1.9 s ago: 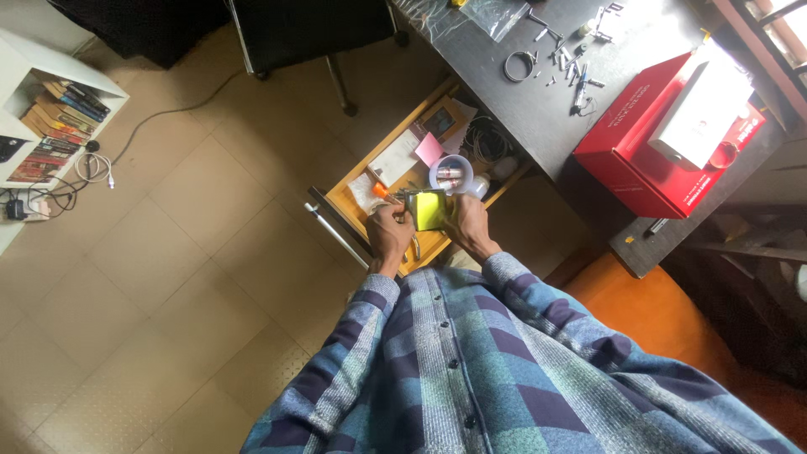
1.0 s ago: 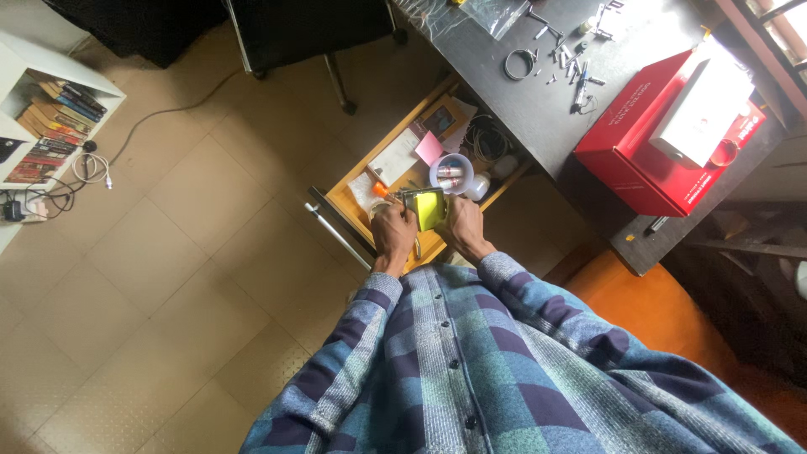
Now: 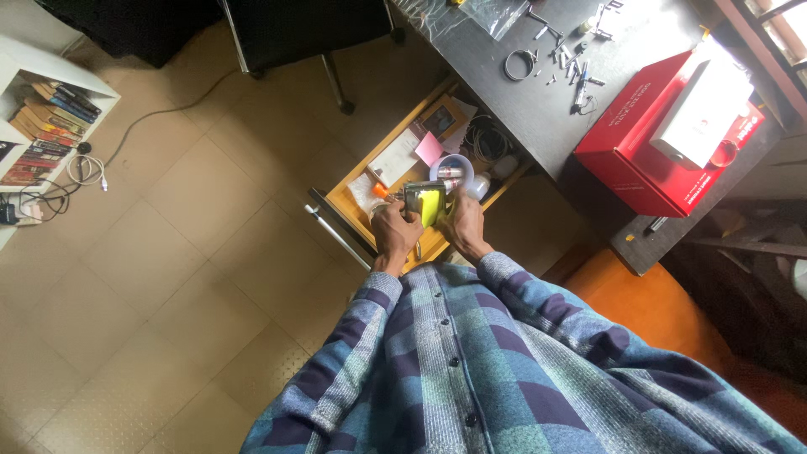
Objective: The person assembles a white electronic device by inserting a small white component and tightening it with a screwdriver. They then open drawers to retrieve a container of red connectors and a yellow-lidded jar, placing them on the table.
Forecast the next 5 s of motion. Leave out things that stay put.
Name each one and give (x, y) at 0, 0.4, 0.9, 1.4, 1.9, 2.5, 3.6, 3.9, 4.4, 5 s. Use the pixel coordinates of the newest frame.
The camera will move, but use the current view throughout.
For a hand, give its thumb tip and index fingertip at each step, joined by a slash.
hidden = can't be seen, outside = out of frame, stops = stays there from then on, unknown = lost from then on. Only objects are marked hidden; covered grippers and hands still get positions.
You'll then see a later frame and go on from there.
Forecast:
black box with yellow sticky notes: (427, 206) (430, 208) (433, 210) (466, 190) (444, 208) (438, 226) (441, 231) (427, 242) (490, 186) (490, 186)
shallow wooden drawer: (422, 170) (422, 170) (422, 170) (422, 170) (422, 170) (422, 170) (422, 170) (422, 170) (407, 185) (441, 166)
left hand: (410, 211)/(406, 211) (412, 210)/(408, 214) (400, 199)/(400, 204) (399, 220)/(391, 210) (409, 226)/(401, 215) (415, 234)/(417, 225) (395, 265)/(389, 261) (396, 267)/(391, 263) (385, 270)/(374, 266) (425, 242)/(423, 242)
right hand: (443, 217)/(453, 196) (444, 214)/(454, 199) (450, 212)/(455, 201) (483, 199)/(489, 191) (462, 216)/(467, 209) (456, 227)/(462, 219) (454, 231)/(457, 219) (437, 234)/(440, 230) (436, 248)/(434, 239) (434, 248)/(433, 239)

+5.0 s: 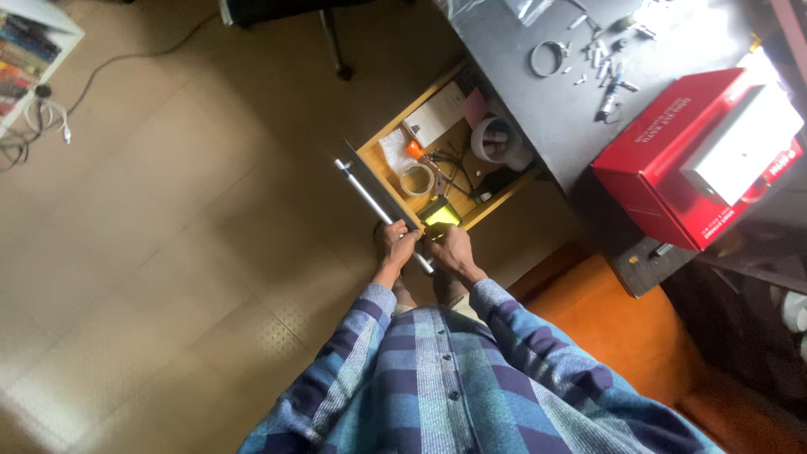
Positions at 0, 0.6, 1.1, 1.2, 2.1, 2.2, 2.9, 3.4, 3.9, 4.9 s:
shallow wooden drawer: (441, 160) (495, 135) (484, 119) (487, 120) (507, 113) (510, 116) (497, 114) stops
deep white-edged drawer: hidden hidden hidden hidden hidden hidden hidden hidden (507, 112) (486, 137)
left hand: (420, 231)/(418, 230) (464, 180)/(461, 175) (459, 149)/(435, 140) (462, 145)/(439, 137) (510, 98)/(485, 100) (516, 95)/(497, 107) (555, 59)/(563, 46) (552, 71)/(554, 72) (498, 155)/(499, 149) (402, 200)/(405, 193)
right hand: (428, 240)/(428, 230) (490, 193)/(476, 209) (496, 169)/(470, 192) (499, 169)/(471, 193) (551, 148)/(535, 150) (552, 138)/(536, 140) (581, 76)/(597, 70) (567, 100)/(566, 93) (517, 181)/(515, 172) (466, 180)/(495, 157)

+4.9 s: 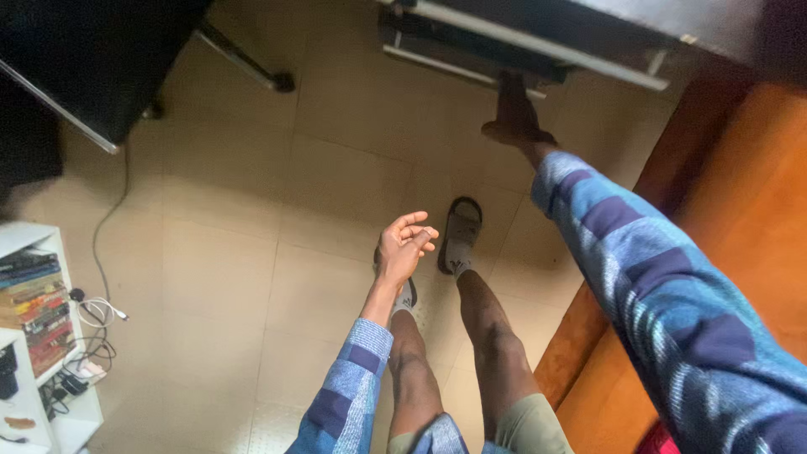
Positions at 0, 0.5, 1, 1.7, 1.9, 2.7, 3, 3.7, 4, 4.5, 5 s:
deep white-edged drawer: (473, 57) (473, 84) (449, 160) (440, 185) (443, 193) stops
crumpled white cloth: hidden hidden (430, 288) (430, 288) (430, 288) (430, 288) (396, 258) (447, 254) (421, 254) (436, 248) (426, 220)
loose orange-red cable: hidden hidden (410, 211) (410, 211) (410, 211) (410, 211) (410, 211) (452, 238) (445, 210) stops
left hand: (428, 231)/(424, 215) (444, 267)/(440, 248) (425, 276)/(423, 232) (422, 316)/(413, 270) (424, 317)/(414, 271) (417, 284)/(418, 286) stops
right hand: (485, 131)/(502, 72) (469, 180)/(489, 181) (441, 293)/(450, 252) (446, 313)/(444, 294) (463, 291)/(462, 276) (440, 264)/(436, 236) (417, 258)/(403, 226) (481, 256)/(494, 249) (467, 257)/(467, 242) (463, 254)/(466, 222) (472, 212)/(479, 208)

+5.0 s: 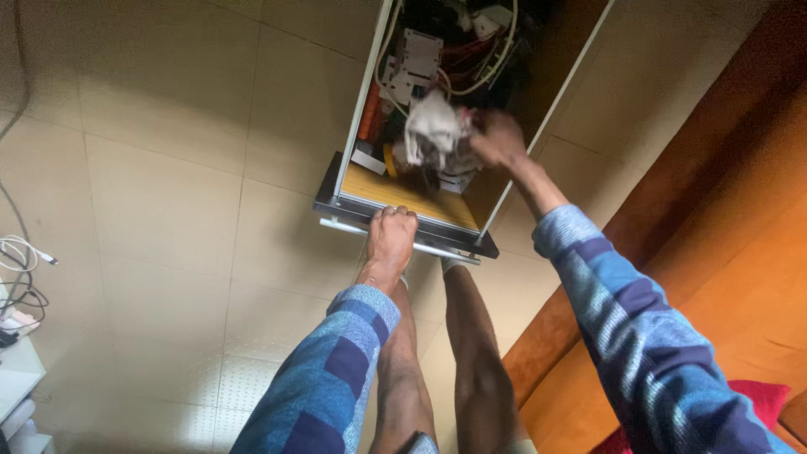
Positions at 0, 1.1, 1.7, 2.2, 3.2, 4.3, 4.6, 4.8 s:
crumpled white cloth: (436, 132) (433, 53) stops
yellow jar lid: (390, 159) (396, 161) outside hidden hidden hidden hidden hidden
left hand: (407, 223)/(408, 220) (403, 235)/(405, 227) (504, 361)/(481, 250) unknown
right hand: (472, 141)/(479, 137) (423, 191)/(428, 148) (620, 375)/(608, 250) unknown

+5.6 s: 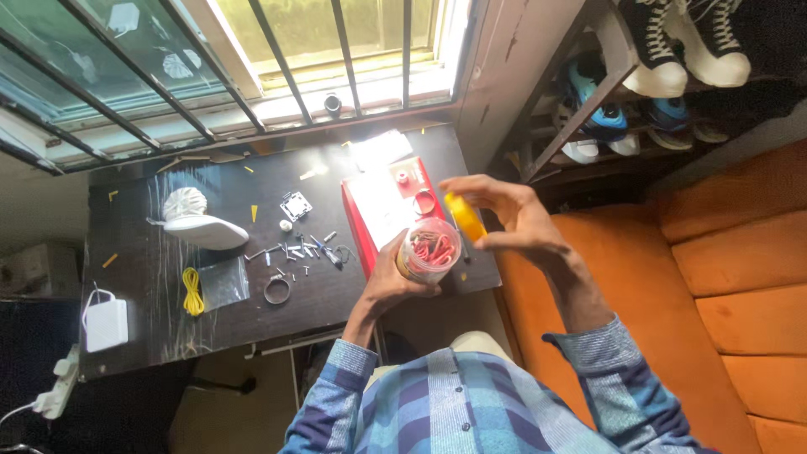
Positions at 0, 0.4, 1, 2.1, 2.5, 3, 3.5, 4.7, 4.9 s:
clear plastic jar: (426, 251) (400, 207) (402, 186) (394, 195) (390, 184) (392, 184) (387, 190) (398, 202) (404, 202)
yellow jar lid: (464, 217) (434, 132) (508, 53) (464, 85) (442, 73) (433, 56) (432, 73) (454, 172) (459, 120)
bundle of red wires: (431, 246) (402, 206) (402, 185) (394, 195) (389, 181) (392, 183) (383, 191) (397, 202) (403, 203)
left hand: (439, 293)/(433, 235) (427, 224)/(395, 177) (430, 191)/(387, 161) (421, 201)/(382, 169) (416, 192)/(381, 157) (418, 194)/(385, 155) (413, 192)/(377, 162) (421, 211)/(390, 176) (417, 217)/(393, 180)
right hand: (479, 250)/(451, 196) (471, 190)/(428, 174) (451, 190)/(432, 159) (448, 214)/(409, 197) (434, 211)/(390, 177) (426, 199)/(392, 150) (426, 206)/(402, 180) (445, 196)/(446, 177) (436, 177)/(434, 166)

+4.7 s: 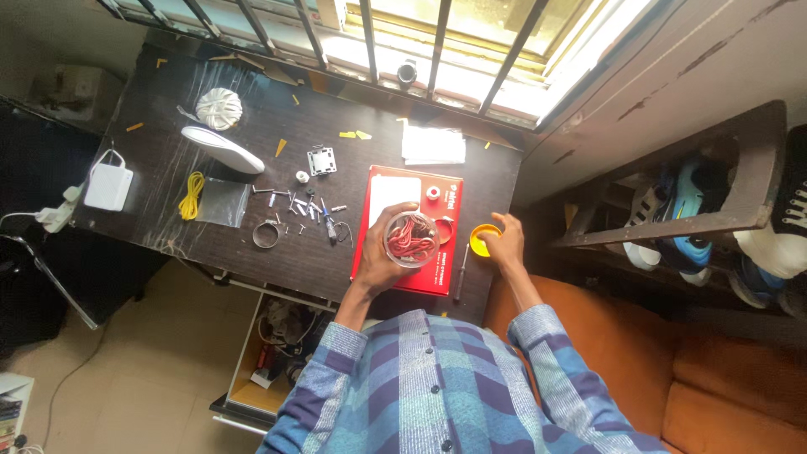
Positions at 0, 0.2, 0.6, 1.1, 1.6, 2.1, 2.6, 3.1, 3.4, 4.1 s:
bundle of red wires: (410, 240) (418, 240) (424, 243) (435, 241) (440, 237) (449, 233) (494, 225) (466, 233) (467, 253) hidden
left hand: (430, 261)/(417, 208) (425, 262)/(419, 212) (425, 270)/(430, 220) (429, 261)/(431, 215) (425, 264)/(433, 218) (422, 264)/(421, 213) (438, 254)/(422, 209) (416, 254)/(409, 205) (414, 256)/(410, 206) (430, 251)/(411, 204)
right hand: (480, 232)/(493, 213) (468, 229)/(471, 217) (423, 262)/(426, 238) (427, 256)/(426, 229) (435, 247)/(441, 225) (441, 244)/(442, 221) (480, 239)/(484, 221) (477, 233)/(467, 218) (459, 252)/(443, 226) (443, 278)/(414, 256)

